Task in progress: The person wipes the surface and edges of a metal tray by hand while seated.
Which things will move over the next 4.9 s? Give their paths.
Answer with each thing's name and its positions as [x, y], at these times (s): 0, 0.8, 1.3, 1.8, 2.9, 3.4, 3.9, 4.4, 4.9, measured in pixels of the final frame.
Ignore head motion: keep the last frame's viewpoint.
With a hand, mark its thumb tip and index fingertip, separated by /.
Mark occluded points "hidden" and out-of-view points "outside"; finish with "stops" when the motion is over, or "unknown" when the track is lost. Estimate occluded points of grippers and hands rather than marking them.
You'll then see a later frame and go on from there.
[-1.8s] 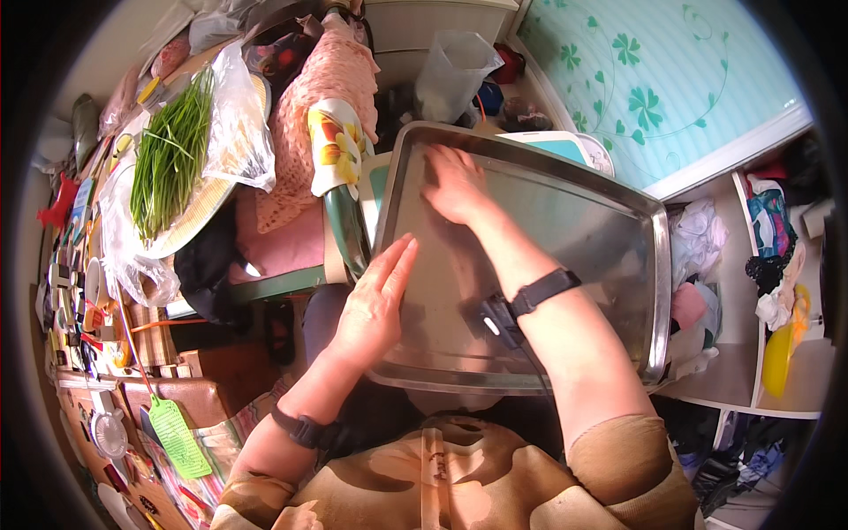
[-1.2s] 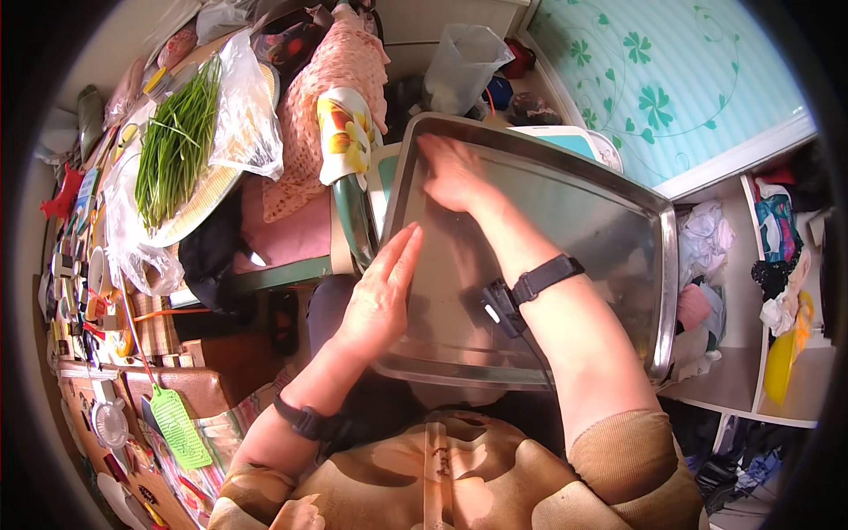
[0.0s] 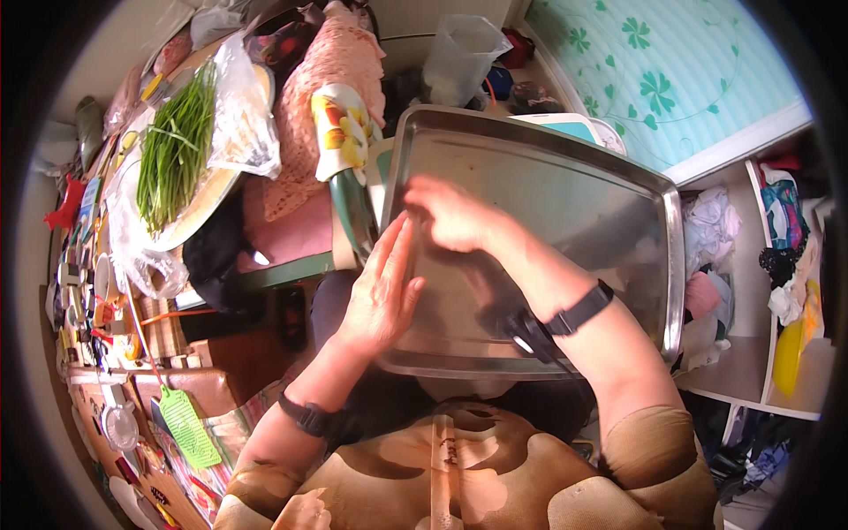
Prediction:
large rectangular metal tray: [530, 246] [529, 246] [526, 249] [541, 254] [523, 259] [525, 253] [525, 255] [534, 258] [525, 263]
left hand: [418, 278]/[408, 221] [396, 272]/[411, 224] [399, 270]/[412, 225] [383, 275]/[411, 225] [383, 271]/[409, 218] [382, 272]/[412, 216] [385, 271]/[411, 218] stops
right hand: [427, 221]/[400, 191] [437, 187]/[426, 163] [558, 268]/[565, 223] [586, 238]/[610, 197] [498, 347]/[472, 336] [433, 235]/[420, 192] [463, 280]/[446, 224] [502, 223]/[510, 175] [439, 333]/[411, 326]

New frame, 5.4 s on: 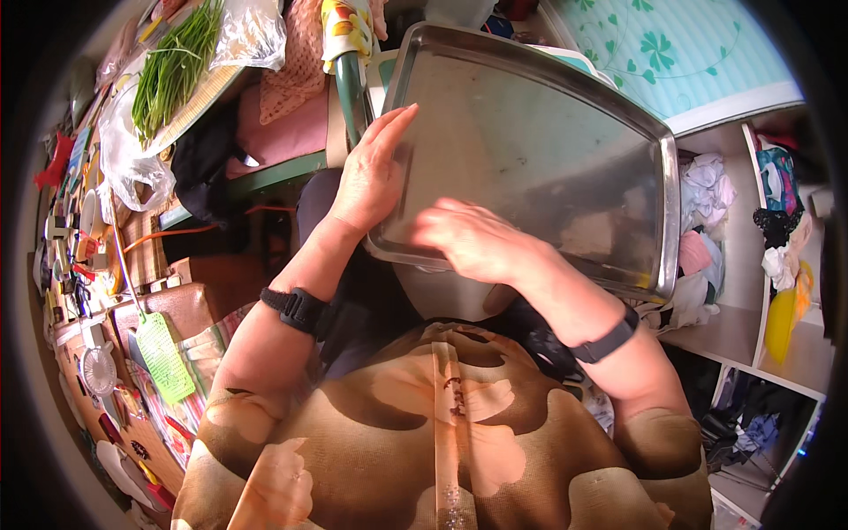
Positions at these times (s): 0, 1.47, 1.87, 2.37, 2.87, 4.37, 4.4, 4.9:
large rectangular metal tray: [522, 164] [516, 162] [511, 159] [515, 163] [515, 166] [503, 171] stops
left hand: [382, 161]/[416, 108] [389, 133]/[405, 97] [384, 132]/[391, 99] [363, 209]/[374, 171] [359, 231]/[364, 207] [227, 173]/[204, 143] [232, 153]/[211, 119] [371, 137]/[362, 111]
right hand: [448, 240]/[422, 240] [389, 191]/[393, 209] [448, 240]/[447, 230] [397, 244]/[394, 231] [394, 242]/[392, 231] [392, 266]/[367, 230] [394, 265]/[369, 230] [387, 253]/[382, 255]

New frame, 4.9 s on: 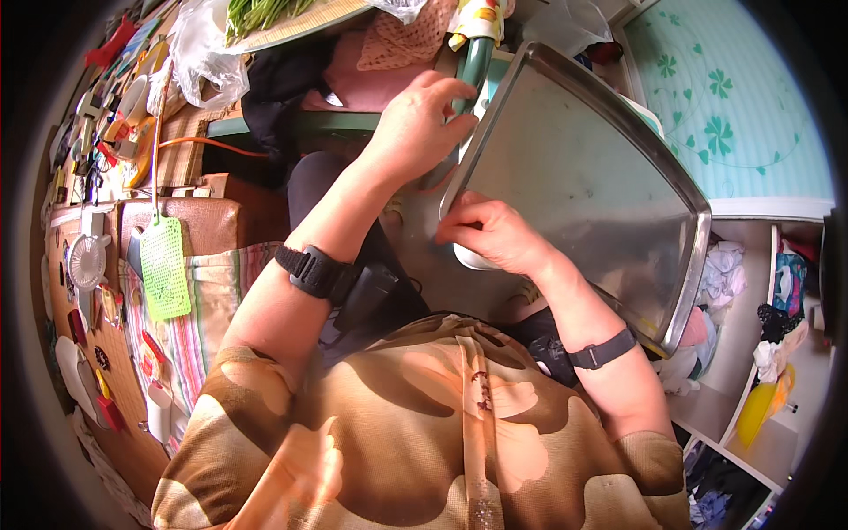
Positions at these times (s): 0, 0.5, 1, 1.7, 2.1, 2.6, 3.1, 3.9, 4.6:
large rectangular metal tray: [578, 193] [583, 187] [581, 187] [578, 195] [589, 196] [594, 192] [591, 190] [599, 198] [593, 209]
left hand: [470, 121]/[468, 95] [489, 158]/[506, 147] [496, 151]/[505, 139] [488, 149]/[506, 135] [486, 174]/[521, 148] [495, 177]/[508, 121] [469, 176]/[502, 128] [455, 180]/[498, 136] [444, 179]/[496, 134]
right hand: [446, 235]/[439, 236] [451, 241]/[440, 234] [470, 256]/[455, 258] [447, 255]/[420, 226] [475, 260]/[462, 269] [511, 174]/[514, 145] [514, 167]/[524, 114] [568, 138]/[572, 106] [616, 149]/[621, 140]

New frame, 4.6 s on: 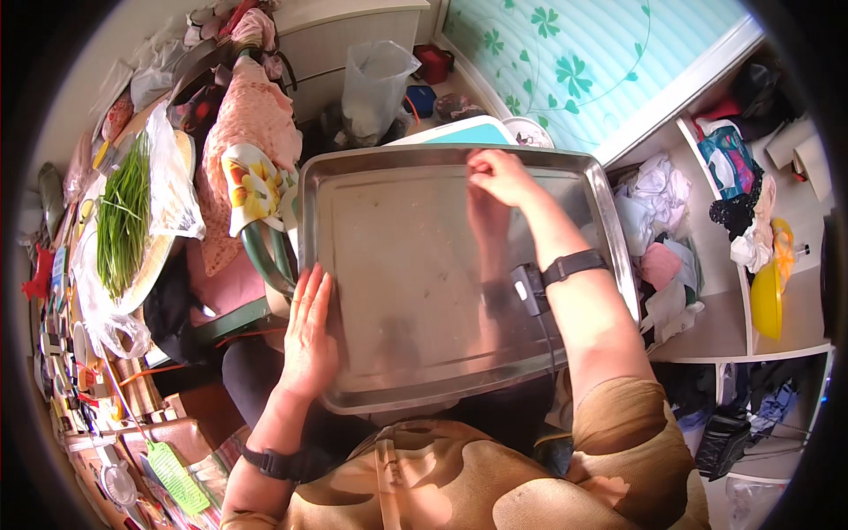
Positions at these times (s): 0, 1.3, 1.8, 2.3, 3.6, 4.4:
large rectangular metal tray: [458, 276] [448, 272] [446, 276] [437, 280] [424, 264] [444, 268]
left hand: [312, 336]/[325, 276] [326, 308]/[329, 264] [320, 319]/[327, 266] stops
right hand: [470, 179]/[472, 164] [410, 328]/[390, 286] [453, 369]/[442, 371] [402, 379]/[387, 384] [393, 345]/[365, 315] [440, 287]/[431, 224]

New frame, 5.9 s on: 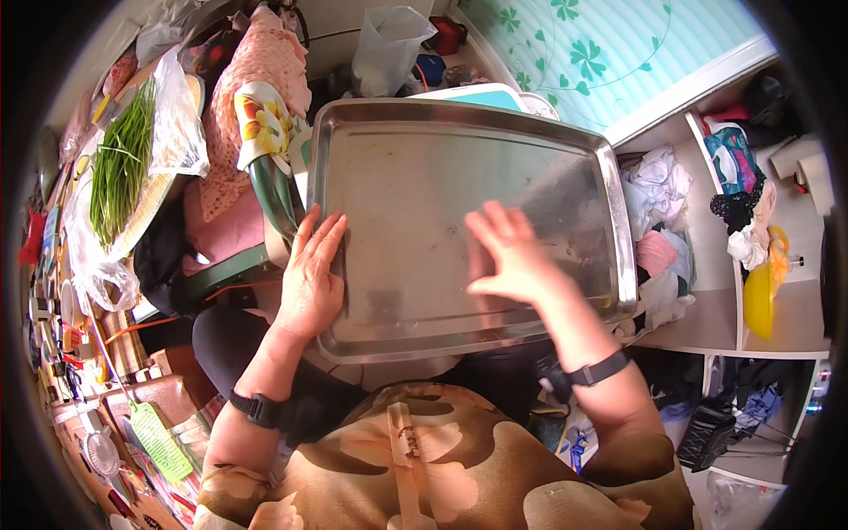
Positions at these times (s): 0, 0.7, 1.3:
left hand: [322, 273]/[343, 221] [328, 273]/[334, 203] [328, 277]/[305, 206]
right hand: [476, 292]/[475, 215] [349, 188]/[350, 137] [314, 177]/[330, 183]

